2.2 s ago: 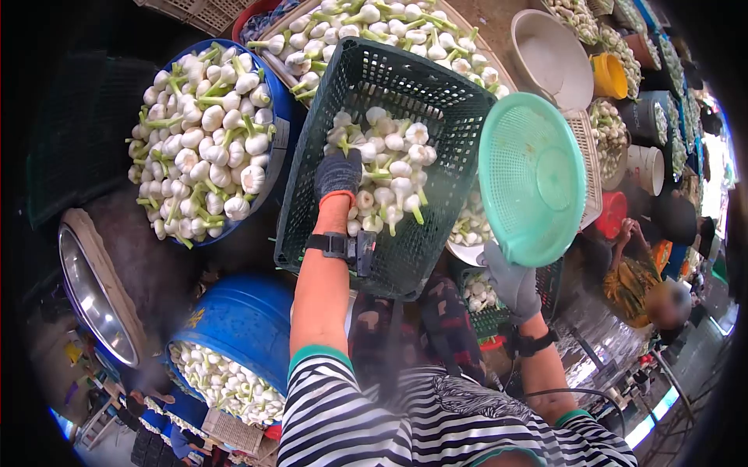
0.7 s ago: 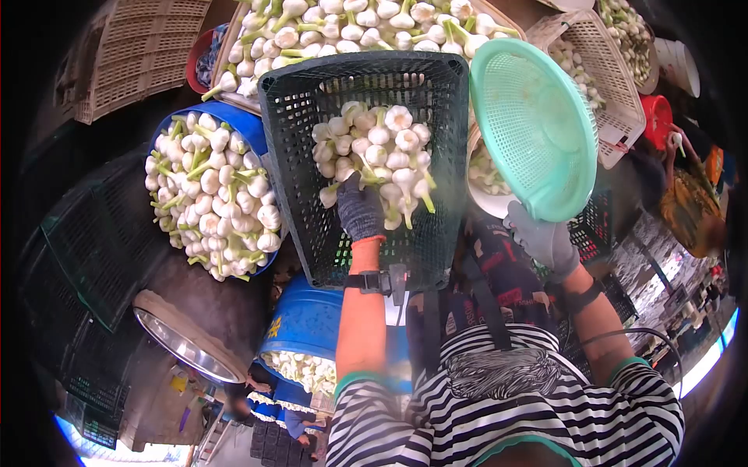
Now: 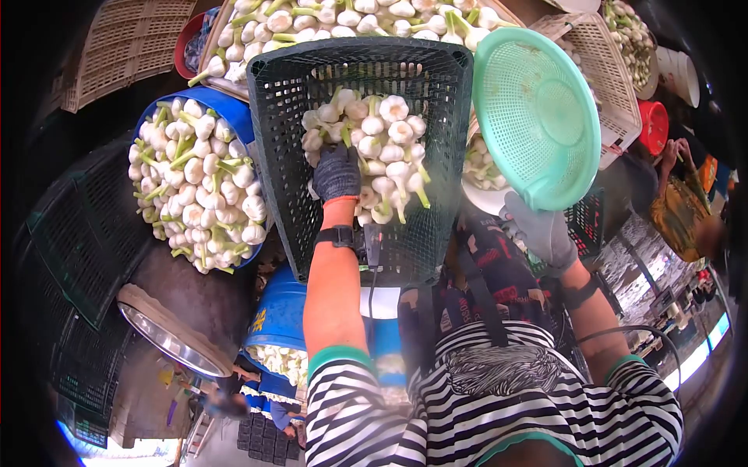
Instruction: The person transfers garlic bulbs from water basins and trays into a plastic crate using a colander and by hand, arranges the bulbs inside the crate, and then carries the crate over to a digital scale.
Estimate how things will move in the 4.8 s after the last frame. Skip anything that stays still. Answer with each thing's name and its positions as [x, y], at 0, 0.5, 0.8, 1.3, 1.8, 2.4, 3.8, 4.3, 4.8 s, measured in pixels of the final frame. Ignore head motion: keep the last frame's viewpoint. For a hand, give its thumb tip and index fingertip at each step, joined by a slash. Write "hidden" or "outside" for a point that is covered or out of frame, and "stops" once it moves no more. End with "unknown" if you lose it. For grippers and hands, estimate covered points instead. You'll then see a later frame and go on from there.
mint green plastic colander: [538, 118] [570, 53] [405, 12] [580, 57] [681, 149] [665, 145] [392, 33] [380, 37] [393, 27]
dark green plastic crate: [360, 158] [360, 158] [363, 163] [423, 180] [543, 196] [531, 188] [524, 198] stops
scoop of garlic bulbs: hidden hidden hidden hidden hidden hidden [383, 59] [368, 60] [373, 34]
left hand: [353, 151]/[342, 150] [337, 207]/[314, 197] [326, 273]/[309, 269] [357, 289]/[336, 273] [465, 251]/[453, 239] [453, 256]/[438, 239] [339, 57]/[341, 57] [321, 39]/[343, 44] [330, 24]/[350, 26]
right hand: [512, 209]/[515, 213] [508, 115]/[495, 91] [419, 46]/[434, 53] [565, 109]/[557, 96] [651, 187]/[649, 181] [636, 178]/[633, 172] [409, 91]/[419, 95] [409, 92]/[413, 91] [436, 107]/[431, 102]

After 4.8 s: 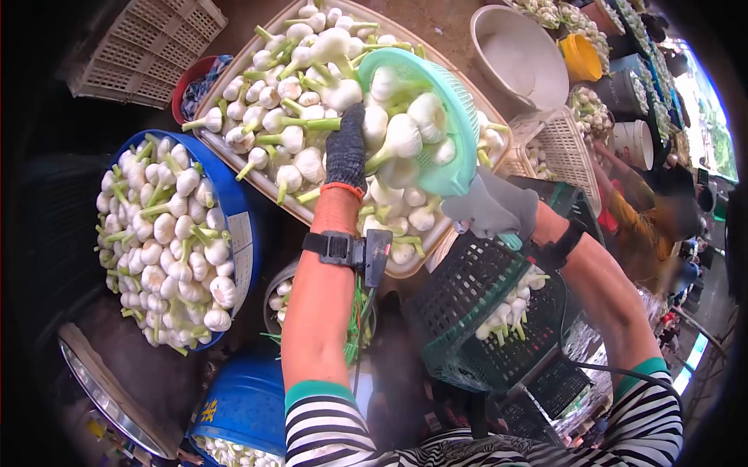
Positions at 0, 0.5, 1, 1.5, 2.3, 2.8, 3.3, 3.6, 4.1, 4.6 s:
mint green plastic colander: [423, 119] [595, 294] [621, 244] [422, 60] [392, 96] [416, 90] [625, 296] [577, 307] [506, 102] [416, 78]
scoop of garlic bulbs: [397, 123] [578, 293] hidden hidden hidden hidden hidden hidden hidden hidden
scoop of garlic bulbs: hidden hidden hidden hidden [372, 122] [394, 110] [598, 315] [513, 317] hidden hidden
left hand: [353, 103]/[366, 111] [567, 284]/[549, 264] [528, 316]/[521, 300] [315, 123]/[304, 130] [337, 103]/[343, 111] [368, 90]/[382, 90] [582, 322]/[579, 297] [473, 320]/[468, 318] [361, 222]/[358, 207] [343, 113]/[340, 117]
right hand: [454, 207]/[446, 202] [571, 373]/[569, 366] [584, 326]/[579, 317] [454, 109]/[457, 113] [407, 145]/[411, 150] [455, 173]/[444, 168] [584, 378]/[579, 366] [551, 364]/[553, 361] [517, 191]/[513, 189] [434, 138]/[438, 136]

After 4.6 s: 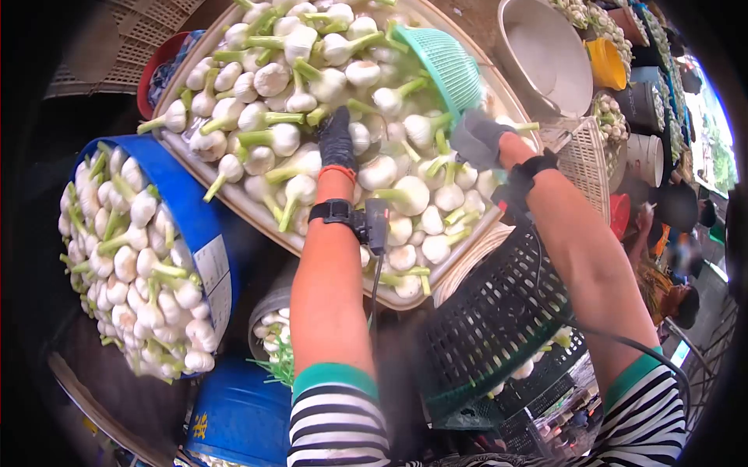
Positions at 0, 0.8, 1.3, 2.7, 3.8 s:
mint green plastic colander: [444, 70] [420, 83] [596, 164] [579, 363] [603, 391]
dark green plastic crate: [503, 327] [503, 327] [503, 327] [520, 322] [537, 345]
scoop of garlic bulbs: hidden [381, 104] [523, 154] hidden hidden
left hand: [342, 107]/[337, 110] [346, 90]/[352, 93] [464, 115]/[439, 106] [459, 381]/[447, 371] [578, 326]/[575, 309]
right hand: [459, 153]/[464, 149] [426, 161]/[429, 164] [561, 298]/[561, 301] [511, 413]/[519, 398] [567, 416]/[565, 406]

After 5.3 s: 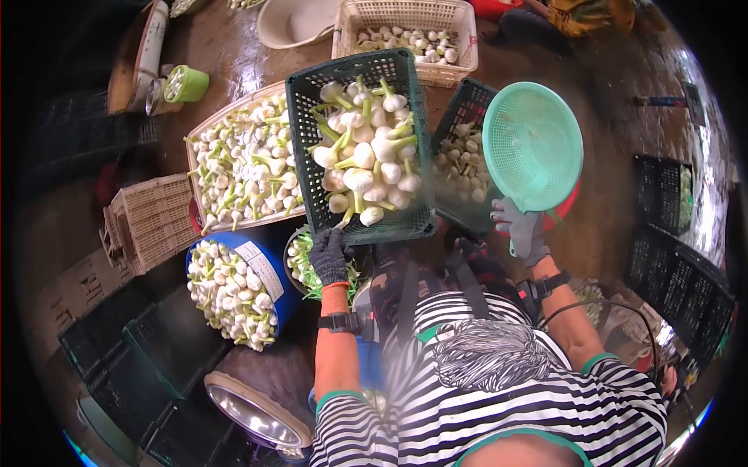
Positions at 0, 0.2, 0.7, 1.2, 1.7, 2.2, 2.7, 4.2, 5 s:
mint green plastic colander: [533, 146] [519, 133] [478, 127] [498, 140] [503, 141] [497, 127] [502, 131] [505, 144] [543, 150]
garlic stem scrap: [344, 221] [348, 245] [377, 263] hidden hidden hidden hidden hidden hidden
left hand: [338, 228]/[339, 230] [340, 258]/[342, 259] [355, 257]/[349, 261] [376, 177]/[346, 167] [390, 91]/[370, 73] [346, 181]/[323, 176] [334, 141]/[305, 127] [402, 120]/[396, 120] [422, 112]/[421, 110]
right hand: [514, 202]/[503, 196] [501, 199]/[495, 190] [475, 199]/[466, 192] [495, 194]/[475, 199] [478, 199]/[481, 197] [477, 186]/[479, 184] [485, 188]/[482, 187] [485, 198]/[483, 197] [511, 198]/[509, 195]

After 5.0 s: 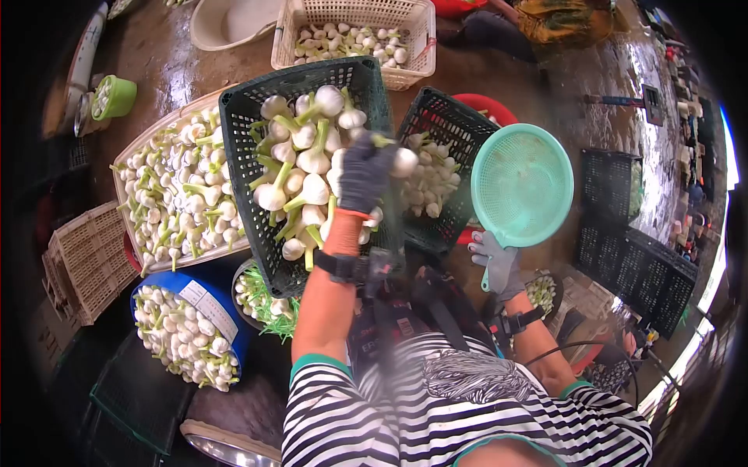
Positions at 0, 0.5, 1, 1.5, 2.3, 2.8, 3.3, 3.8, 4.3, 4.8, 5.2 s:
mint green plastic colander: [522, 184] [502, 149] [407, 113] [439, 98] [630, 201] [646, 202] [646, 168] [639, 130] [614, 86] [606, 81] [616, 105]
dark green plastic crate: [311, 175] [311, 175] [323, 171] [355, 181] [589, 219] [618, 208] [625, 178] [618, 135] [592, 91] [583, 88] [583, 88]
left hand: [396, 146]/[393, 142] [305, 217]/[279, 208] [257, 207]/[253, 200] [277, 221]/[265, 215] [561, 232]/[557, 224] [605, 213]/[600, 210] [614, 181]/[611, 173] [608, 129]/[603, 130] [585, 90]/[579, 89] [589, 88]/[586, 81] [591, 98]/[584, 94]
right hand: [488, 236]/[484, 230] [454, 216]/[452, 202] [381, 178]/[394, 183] [419, 176]/[422, 175] [612, 238]/[610, 235] [635, 226]/[633, 225] [638, 191]/[637, 190] [635, 148]/[634, 148] [609, 99]/[607, 98] [606, 97]/[602, 97] [618, 126]/[612, 124]

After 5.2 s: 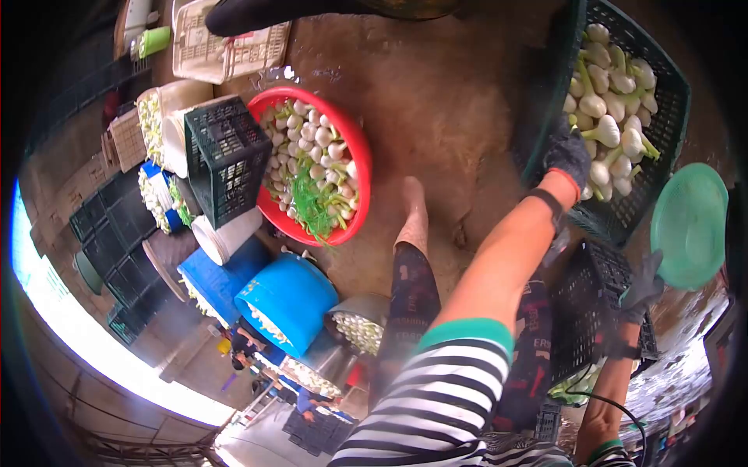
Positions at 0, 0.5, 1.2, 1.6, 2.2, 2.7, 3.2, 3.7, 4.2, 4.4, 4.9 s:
mint green plastic colander: [690, 226] [550, 245] [229, 293] [200, 296] [173, 284] [161, 252] [120, 195] [141, 139] [160, 114] [145, 131] [141, 137]
left hand: [584, 144]/[572, 124] [440, 255]/[438, 234] [307, 347]/[313, 343] [313, 358]/[314, 355] [241, 309]/[244, 307] [201, 275]/[205, 272] [171, 215]/[177, 213] [153, 150]/[154, 151] [162, 137]/[171, 136] [158, 132]/[168, 127] [148, 136]/[155, 132]
right hand: [655, 269]/[652, 255] [523, 310]/[521, 312] [256, 327]/[261, 329] [221, 324]/[231, 325] [192, 307]/[196, 309] [177, 274]/[181, 278] [130, 217]/[134, 218] [146, 159]/[148, 157] [166, 127]/[166, 126] [149, 144]/[148, 147] [146, 155]/[144, 156]

